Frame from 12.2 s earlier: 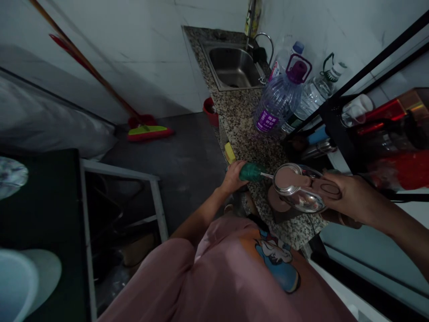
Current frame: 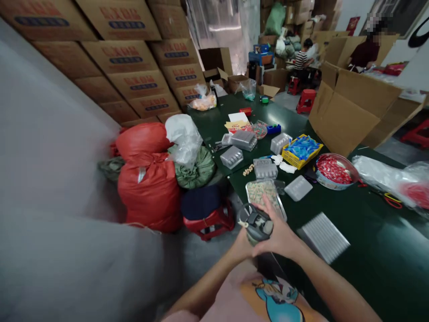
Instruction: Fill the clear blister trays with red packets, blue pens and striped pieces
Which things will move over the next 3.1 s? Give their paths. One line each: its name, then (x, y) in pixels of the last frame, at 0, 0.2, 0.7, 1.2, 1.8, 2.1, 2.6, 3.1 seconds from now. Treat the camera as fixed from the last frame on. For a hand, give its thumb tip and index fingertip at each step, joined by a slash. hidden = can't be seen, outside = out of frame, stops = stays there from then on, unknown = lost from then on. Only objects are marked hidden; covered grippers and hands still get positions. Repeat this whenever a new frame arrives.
green translucent water bottle: (253, 234) (231, 194) (238, 155) (251, 138) (262, 125) (267, 128) stops
grey bottle lid with green straw: (257, 224) (226, 169) (235, 136) (250, 124) (260, 115) (267, 117) stops
left hand: (261, 243)/(259, 214) (236, 198)/(237, 182) (243, 158)/(241, 151) unknown
right hand: (253, 255)/(265, 196) (223, 195)/(235, 166) (228, 147)/(245, 129) (274, 172)/(284, 170) (273, 177)/(278, 177) (273, 183)/(278, 179) (287, 198)/(290, 195) (344, 278)/(346, 273)

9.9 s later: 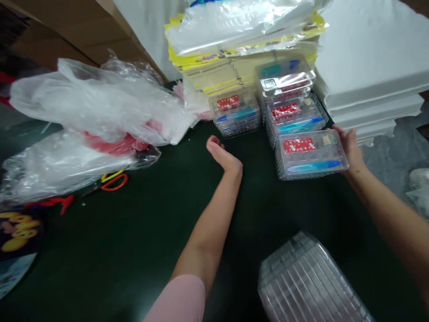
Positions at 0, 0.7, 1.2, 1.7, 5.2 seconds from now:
small stack of filled blister trays: (235, 112) (241, 110) (245, 109) (250, 109) hidden
right hand: (353, 127)/(330, 127) (244, 177)/(251, 150) (253, 152)/(268, 132) (253, 162)/(259, 141) unknown

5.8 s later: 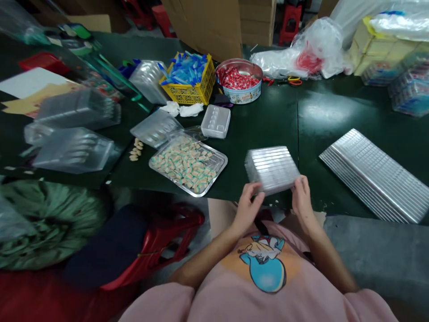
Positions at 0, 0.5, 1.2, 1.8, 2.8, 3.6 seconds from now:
short stack of clear blister trays: (271, 170) (278, 164) (262, 170) (265, 177) (268, 179) (270, 195)
left hand: (262, 192)/(263, 187) (260, 176)/(258, 165) (235, 159)/(236, 149) (244, 173)/(246, 156) (248, 157)/(255, 161) (261, 169)/(262, 170)
right hand: (297, 180)/(292, 177) (295, 183)/(297, 182) (270, 195)/(266, 194) (258, 152)/(253, 151) (258, 199)/(250, 186) (271, 172)/(272, 173)

